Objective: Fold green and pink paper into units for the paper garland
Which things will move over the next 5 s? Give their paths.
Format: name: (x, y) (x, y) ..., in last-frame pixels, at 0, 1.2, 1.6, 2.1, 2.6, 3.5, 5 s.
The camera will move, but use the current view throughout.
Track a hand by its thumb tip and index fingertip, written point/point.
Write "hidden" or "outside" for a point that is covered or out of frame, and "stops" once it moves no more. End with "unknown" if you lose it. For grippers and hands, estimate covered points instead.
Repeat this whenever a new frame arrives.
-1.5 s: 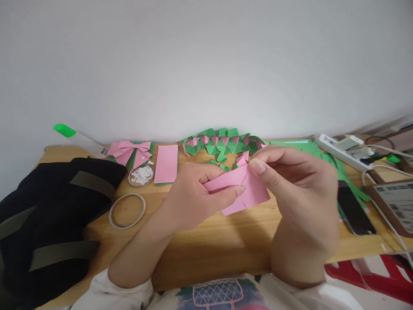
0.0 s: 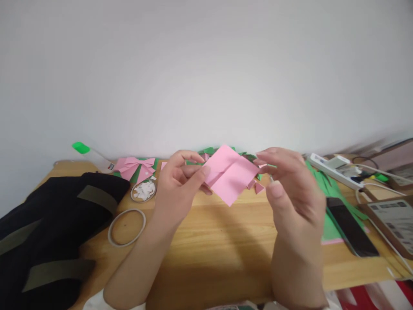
pink folded paper: (229, 175) (240, 164) (241, 164) (240, 164) (239, 164) (238, 166) (247, 163)
left hand: (211, 168)/(206, 164) (228, 191)/(235, 178) (229, 184)/(236, 177) (222, 179)/(223, 172) (221, 181)/(222, 174) (223, 181)/(219, 171) (218, 172)/(216, 152)
right hand: (257, 179)/(257, 158) (246, 190)/(246, 183) (250, 181)/(254, 179) (245, 181)/(250, 189) (242, 183)/(249, 191) (240, 183)/(248, 194) (239, 173)/(243, 179)

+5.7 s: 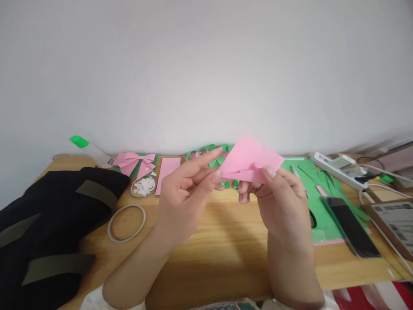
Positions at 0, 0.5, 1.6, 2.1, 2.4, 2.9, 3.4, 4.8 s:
pink folded paper: (250, 160) (248, 164) (250, 167) (249, 166) (249, 166) (251, 168) (243, 172) (236, 165)
left hand: (221, 172)/(221, 150) (226, 171)/(233, 164) (230, 174)/(246, 191) (237, 186)/(243, 193) (238, 184)/(245, 196) (234, 177)/(240, 195) (239, 185)/(247, 199) (233, 181)/(234, 189)
right hand: (261, 165)/(253, 187) (250, 171)/(245, 185) (248, 178)/(245, 183) (251, 172)/(248, 189) (251, 172)/(248, 192) (249, 177)/(246, 184) (242, 181)/(242, 194) (237, 179)/(240, 188)

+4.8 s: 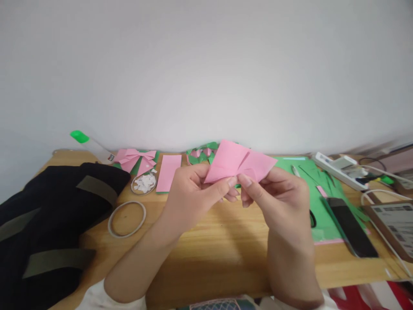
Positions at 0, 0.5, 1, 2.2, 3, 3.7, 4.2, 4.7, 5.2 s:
pink folded paper: (239, 163) (261, 159) (258, 161) (224, 164) (223, 163) (223, 165) (223, 164) (231, 160) (250, 154)
left hand: (235, 179)/(236, 187) (230, 174)/(236, 185) (220, 164)/(234, 179) (230, 178)/(231, 186) (230, 182)/(231, 193) (226, 184)/(228, 194) (227, 181)/(227, 188) (230, 181)/(230, 182) (224, 166)/(240, 179)
right hand: (240, 177)/(242, 187) (256, 174)/(259, 183) (259, 174)/(260, 181) (236, 177)/(243, 189) (245, 182)/(245, 189) (243, 186)/(243, 195) (241, 186)/(243, 194) (237, 182)/(247, 195) (255, 171)/(264, 188)

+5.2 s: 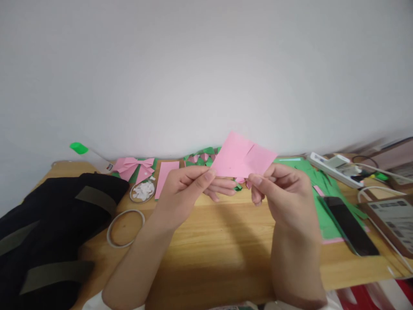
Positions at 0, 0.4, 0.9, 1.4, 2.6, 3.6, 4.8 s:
pink folded paper: (242, 158) (229, 165) (228, 200) (217, 168) (232, 170) (234, 171) (234, 173)
left hand: (218, 170)/(234, 182) (226, 183)/(231, 174) (230, 187)/(230, 184) (214, 168)/(198, 158) (225, 185)/(239, 172) (228, 188)/(238, 177) (220, 185)/(230, 182)
right hand: (248, 174)/(258, 190) (235, 178)/(241, 187) (232, 180)/(223, 170) (244, 178)/(224, 172) (241, 177)/(243, 179) (244, 176)/(249, 179) (239, 172)/(239, 183)

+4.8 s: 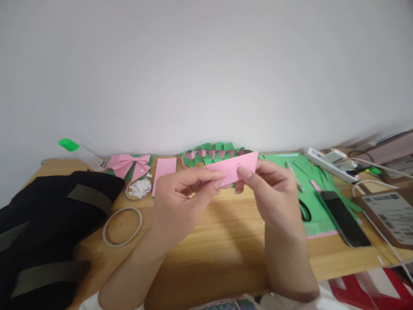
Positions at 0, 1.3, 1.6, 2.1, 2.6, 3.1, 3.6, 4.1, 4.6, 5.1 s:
pink folded paper: (232, 170) (229, 169) (227, 171) (232, 171) (246, 163) (246, 166) (245, 166) (242, 172) stops
left hand: (218, 182)/(228, 178) (221, 179)/(225, 175) (221, 179)/(222, 174) (222, 177)/(219, 166) (209, 163)/(210, 153) (218, 180)/(224, 171) (216, 175)/(217, 175) (225, 185)/(231, 177) (222, 177)/(224, 177) (220, 177)/(221, 174)
right hand: (238, 168)/(237, 180) (233, 170)/(230, 179) (226, 177)/(228, 182) (232, 171)/(236, 180) (247, 162)/(249, 169) (248, 164)/(251, 178) (246, 166)/(250, 178) (246, 170)/(250, 186) (245, 169)/(249, 184) (242, 170)/(246, 183)

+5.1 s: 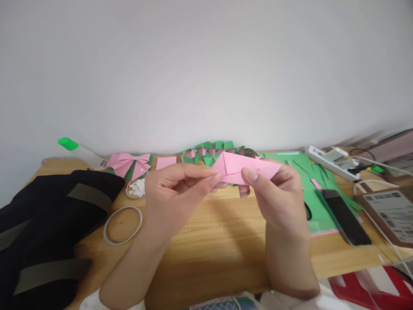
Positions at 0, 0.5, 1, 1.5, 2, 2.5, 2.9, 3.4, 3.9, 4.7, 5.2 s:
pink folded paper: (242, 168) (242, 167) (240, 173) (230, 162) (231, 166) (230, 166) (229, 165) (226, 165) (226, 163) (222, 163) (215, 158)
left hand: (220, 176)/(220, 173) (210, 170)/(215, 156) (222, 186)/(236, 174) (212, 171)/(216, 162) (225, 183)/(232, 167) (225, 181)/(226, 167) (222, 178)/(222, 165) (218, 175)/(218, 159) (219, 173)/(206, 143) (216, 171)/(206, 149) (211, 167)/(198, 142)
right hand: (241, 169)/(245, 182) (244, 166)/(247, 180) (239, 172)/(245, 186) (241, 174)/(241, 168) (241, 176)/(245, 181) (240, 177)/(241, 182) (239, 179)/(240, 184) (234, 178)/(258, 143) (220, 178)/(225, 174) (221, 178)/(232, 182) (232, 176)/(242, 170)

